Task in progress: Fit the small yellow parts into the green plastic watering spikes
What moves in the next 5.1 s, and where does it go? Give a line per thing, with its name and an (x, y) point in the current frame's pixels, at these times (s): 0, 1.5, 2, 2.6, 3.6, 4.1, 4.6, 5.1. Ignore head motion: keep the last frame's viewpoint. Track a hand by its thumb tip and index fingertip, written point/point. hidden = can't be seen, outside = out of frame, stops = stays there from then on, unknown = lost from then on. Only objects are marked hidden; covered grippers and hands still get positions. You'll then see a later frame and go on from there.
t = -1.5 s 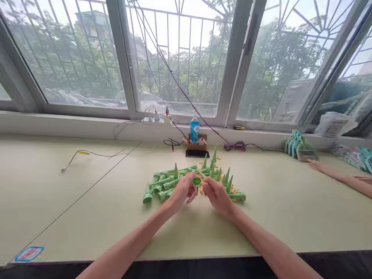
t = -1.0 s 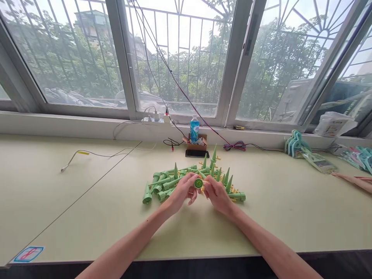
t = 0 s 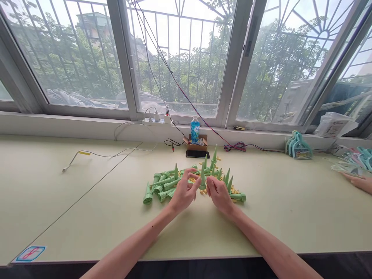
left hand: (201, 179)/(197, 174) (204, 189)/(201, 177) (202, 182)/(198, 175) (198, 175)/(199, 180) (203, 190)/(201, 180) (204, 184)/(206, 184) (202, 181)/(205, 184) (202, 183)/(202, 186)
right hand: (208, 178)/(210, 191) (208, 178)/(211, 197) (208, 179)/(210, 191) (204, 183)/(204, 193) (205, 179)/(211, 197) (207, 177)/(210, 193) (204, 182)/(208, 193) (203, 185)/(209, 195)

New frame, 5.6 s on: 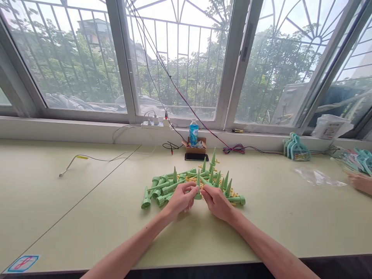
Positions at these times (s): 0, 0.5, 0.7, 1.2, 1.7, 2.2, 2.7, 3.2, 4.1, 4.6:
small yellow plastic part: (201, 187) (202, 186) (202, 187) (202, 187) (201, 187) (202, 186) (203, 185) (204, 189) (202, 193) (202, 194)
left hand: (201, 185)/(199, 194) (201, 186)/(202, 191) (202, 189)/(203, 189) (201, 189)/(204, 189) (202, 187)/(202, 191) (202, 186)/(202, 192) (201, 182)/(203, 184) (202, 183)/(202, 193) stops

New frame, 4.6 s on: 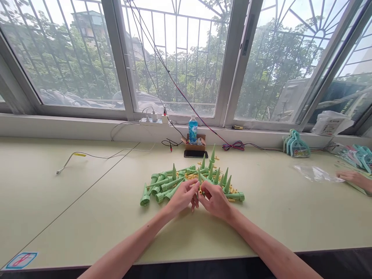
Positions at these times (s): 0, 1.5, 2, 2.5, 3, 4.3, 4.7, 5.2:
green plastic watering spike: (200, 181) (199, 182) (193, 179) (191, 182) (191, 184) hidden hidden hidden
left hand: (203, 183)/(201, 192) (201, 180)/(199, 191) (200, 181)/(195, 185) (199, 182)/(196, 187) (199, 183)/(197, 188) (195, 177)/(193, 175) (194, 182)/(194, 184) (202, 190)/(203, 186)
right hand: (200, 193)/(205, 197) (198, 191)/(205, 194) (196, 193)/(198, 186) (205, 185)/(203, 181) (203, 191)/(198, 187) (204, 181)/(197, 182) (204, 182)/(198, 182) (204, 181)/(201, 182)

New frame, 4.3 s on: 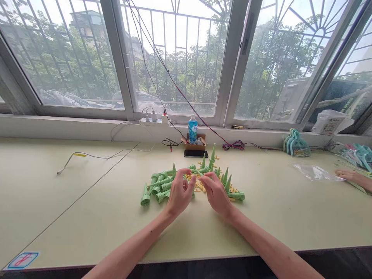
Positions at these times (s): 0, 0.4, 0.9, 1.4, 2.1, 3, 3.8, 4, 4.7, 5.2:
green plastic watering spike: hidden hidden hidden hidden hidden hidden hidden hidden (195, 185) (188, 179)
left hand: (195, 177)/(193, 175) (194, 182)/(194, 184) (202, 189)/(203, 186) (203, 190)/(201, 188) (201, 189)/(200, 190) (203, 189)/(201, 195) (197, 182)/(198, 182) (194, 178)/(190, 175) (199, 184)/(194, 192) (192, 176)/(186, 186)
right hand: (204, 181)/(197, 181) (204, 181)/(198, 181) (204, 181)/(202, 182) (202, 183)/(202, 181) (201, 184)/(200, 182) (203, 183)/(204, 186) (204, 180)/(202, 182) (207, 178)/(205, 181) (206, 178)/(204, 180) (204, 179)/(203, 184)

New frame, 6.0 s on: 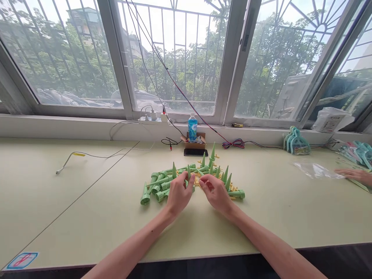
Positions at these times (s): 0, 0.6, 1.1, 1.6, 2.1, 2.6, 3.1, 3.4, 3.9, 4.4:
right hand: (201, 182)/(199, 185) (199, 185)/(196, 185) (199, 186)/(196, 185) (200, 182)/(202, 192) (198, 186)/(197, 185) (199, 184)/(201, 191) (197, 187)/(197, 186) (198, 187)/(198, 187) (198, 186)/(199, 190) (200, 184)/(204, 194)

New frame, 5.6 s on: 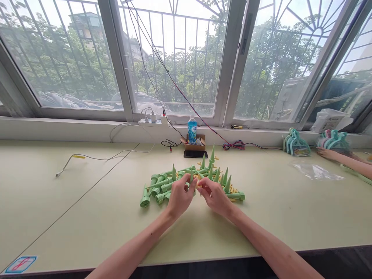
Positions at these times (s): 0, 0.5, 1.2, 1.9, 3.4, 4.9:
left hand: (197, 180)/(192, 187) (198, 180)/(192, 187) (198, 180)/(194, 187) (197, 180)/(194, 183) (197, 179)/(196, 181) (198, 182)/(195, 190)
right hand: (199, 188)/(199, 190) (199, 186)/(202, 192) (201, 184)/(205, 196) (199, 187)/(199, 188) (198, 187)/(199, 189) (198, 190)/(204, 194)

